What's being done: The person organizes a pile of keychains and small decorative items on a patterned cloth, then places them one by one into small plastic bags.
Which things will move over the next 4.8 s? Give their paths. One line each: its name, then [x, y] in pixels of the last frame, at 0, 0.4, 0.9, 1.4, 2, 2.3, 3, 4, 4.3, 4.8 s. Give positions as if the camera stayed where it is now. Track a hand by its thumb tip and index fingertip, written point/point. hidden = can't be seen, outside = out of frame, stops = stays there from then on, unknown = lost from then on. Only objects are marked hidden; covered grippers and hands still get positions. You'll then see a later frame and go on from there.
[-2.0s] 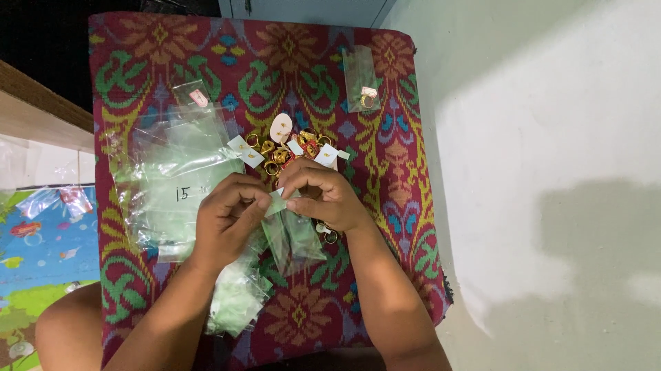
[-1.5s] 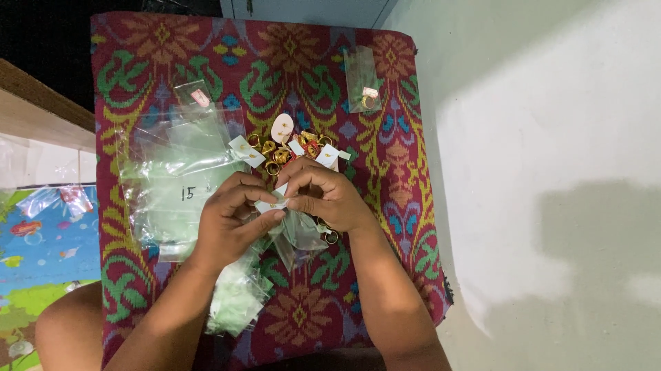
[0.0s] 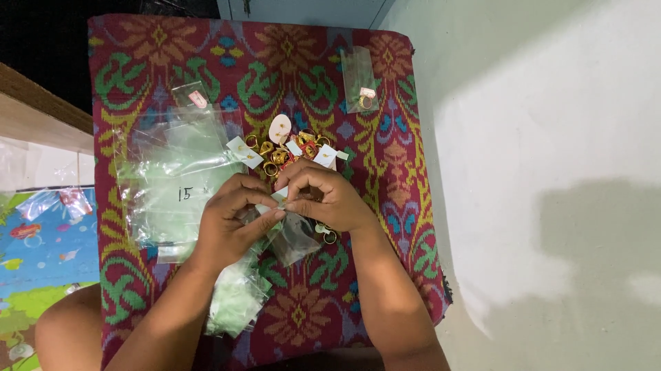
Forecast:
small clear plastic bag: [290, 233] [285, 229] [282, 230] [275, 221] [275, 218] [273, 217] [271, 219] [263, 214] stops
left hand: [282, 208]/[275, 201] [280, 209]/[274, 199] [284, 211]/[274, 188] [274, 206]/[262, 174] [274, 205]/[265, 176] [270, 205]/[261, 178] [268, 200]/[256, 174] [271, 207]/[253, 168] stops
right hand: [285, 203]/[288, 201] [283, 206]/[288, 200] [285, 210]/[292, 203] [284, 205]/[289, 188] [285, 205]/[283, 187] [287, 206]/[285, 185] [292, 194]/[289, 183] [295, 189]/[289, 185] [290, 194]/[290, 182] [285, 196]/[286, 190]

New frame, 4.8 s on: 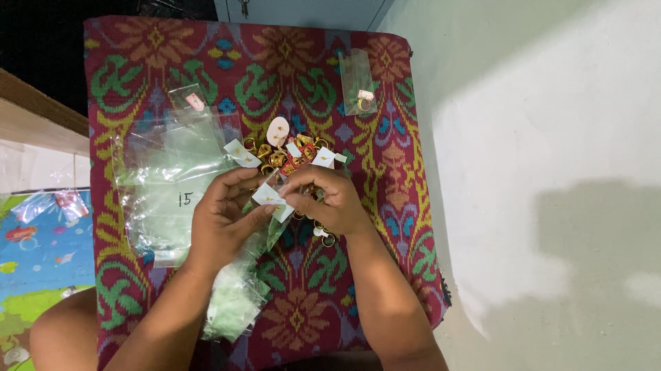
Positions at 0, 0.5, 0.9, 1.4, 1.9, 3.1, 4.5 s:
small clear plastic bag: [262, 214] [266, 206] [271, 201] [271, 201] [268, 199] [274, 196] [278, 193]
left hand: [270, 209]/[251, 172] [269, 205]/[253, 171] [271, 204]/[254, 170] [271, 206]/[254, 172] [275, 206]/[258, 172] [266, 202]/[252, 170] [262, 198]/[251, 169]
right hand: [284, 198]/[285, 192] [296, 181]/[298, 182] [287, 197]/[302, 195] [284, 195]/[290, 191] [289, 190]/[293, 186] [289, 186]/[293, 187] [291, 192]/[288, 182]

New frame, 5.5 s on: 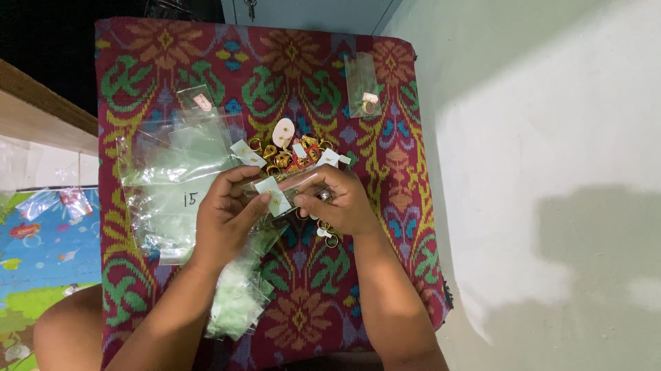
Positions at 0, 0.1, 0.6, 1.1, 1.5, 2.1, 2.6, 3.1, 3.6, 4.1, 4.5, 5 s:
red earring card with white back: [273, 196] [271, 196] [273, 192] [267, 190] [287, 197] [279, 197] [278, 200] [278, 195] [275, 194] [274, 196] [273, 195] [266, 193]
small clear plastic bag: [286, 192] [286, 191] [289, 187] [291, 186] [301, 191] [296, 194] stops
left hand: [265, 200]/[255, 173] [262, 200]/[252, 173] [262, 194]/[256, 169] [249, 186]/[249, 170] [268, 207]/[266, 185] [265, 196]/[263, 183] [266, 200]/[265, 183] [271, 203]/[263, 179] [270, 205]/[262, 178] [274, 206]/[264, 179] stops
right hand: [293, 199]/[294, 190] [292, 199]/[292, 189] [298, 196]/[298, 189] [286, 214]/[292, 190] [306, 186]/[304, 188] [309, 202]/[296, 191] [303, 208]/[288, 188] [309, 206]/[293, 190] [303, 210]/[290, 190] [301, 209]/[289, 184] [301, 209]/[289, 186] [293, 219]/[281, 192]

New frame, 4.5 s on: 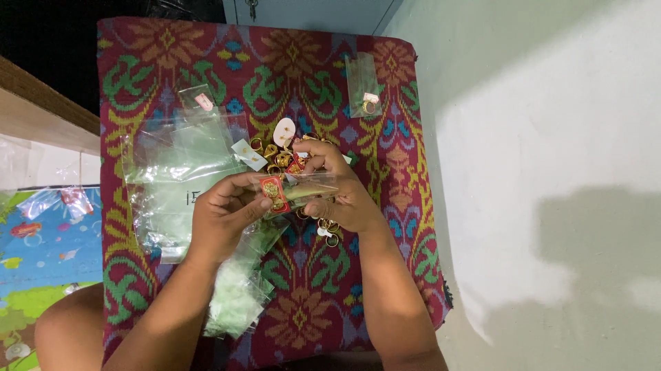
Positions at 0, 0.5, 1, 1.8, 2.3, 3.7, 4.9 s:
red earring card with white back: [274, 193] [267, 191] [261, 189] [266, 195] [397, 127] [397, 101] [397, 101]
small clear plastic bag: [297, 191] [295, 193] [286, 173] [284, 188] [404, 104] [400, 81] [400, 81]
large clear plastic bag marked 15: [188, 192] [188, 192] [188, 192] [188, 192] [188, 192] [188, 192] [177, 205]
left hand: [275, 203]/[266, 177] [277, 206]/[269, 179] [270, 202]/[255, 181] [274, 196]/[273, 187] [258, 181]/[270, 170] [210, 185]/[218, 198] [215, 242]/[178, 206]
right hand: [302, 207]/[289, 185] [293, 217]/[282, 190] [301, 195]/[315, 161] [289, 195]/[292, 164] [420, 113]/[425, 103] [303, 178]/[309, 158] [305, 177]/[309, 161]

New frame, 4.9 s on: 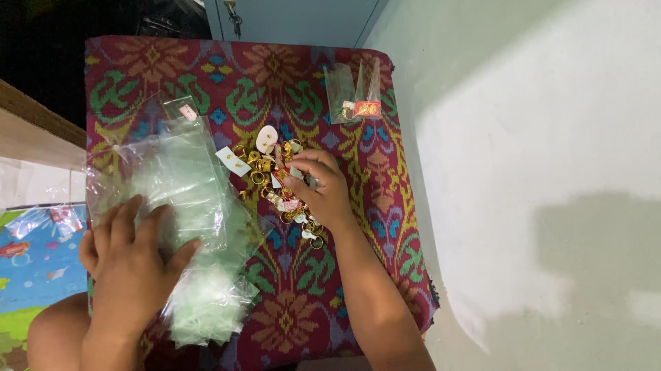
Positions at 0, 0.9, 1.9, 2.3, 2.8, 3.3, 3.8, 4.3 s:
small clear plastic bag: hidden [259, 234] [244, 193] [256, 199] [255, 190] [257, 175] [256, 179] [260, 181]
red earring card with white back: [302, 167] [302, 167] [302, 167] [302, 167] [302, 167] [302, 167] [306, 166] [314, 161]
left hand: [198, 246]/[161, 212] [261, 242]/[263, 229] [233, 197]/[227, 183] [244, 203]/[218, 173] [246, 199]/[238, 169] [247, 192]/[238, 178] stops
right hand: [285, 181]/[290, 166] [303, 167]/[307, 151] [306, 172]/[297, 155] [287, 184]/[283, 179] [317, 159]/[306, 155] [306, 164]/[297, 159] [300, 169]/[294, 154] [309, 163]/[307, 146]

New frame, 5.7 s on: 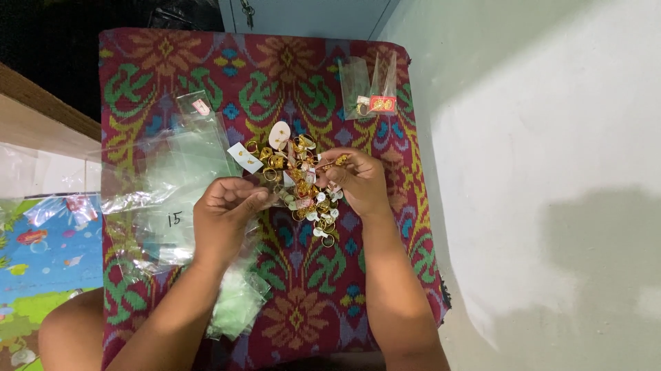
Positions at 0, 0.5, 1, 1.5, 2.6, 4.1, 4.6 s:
red earring card with white back: [332, 163] [315, 168] [311, 188] [312, 191] [291, 175] [279, 177] [278, 182]
left hand: [264, 194]/[251, 186] [265, 193]/[249, 185] [267, 196]/[252, 188] [273, 197]/[258, 188] [268, 193]/[260, 183] [265, 194]/[263, 187] [271, 197]/[270, 188]
right hand: [328, 171]/[326, 155] [320, 175]/[318, 164] [305, 190]/[305, 184] [305, 193]/[302, 189] [310, 178]/[309, 171] [296, 183]/[298, 178] [293, 191]/[291, 180]

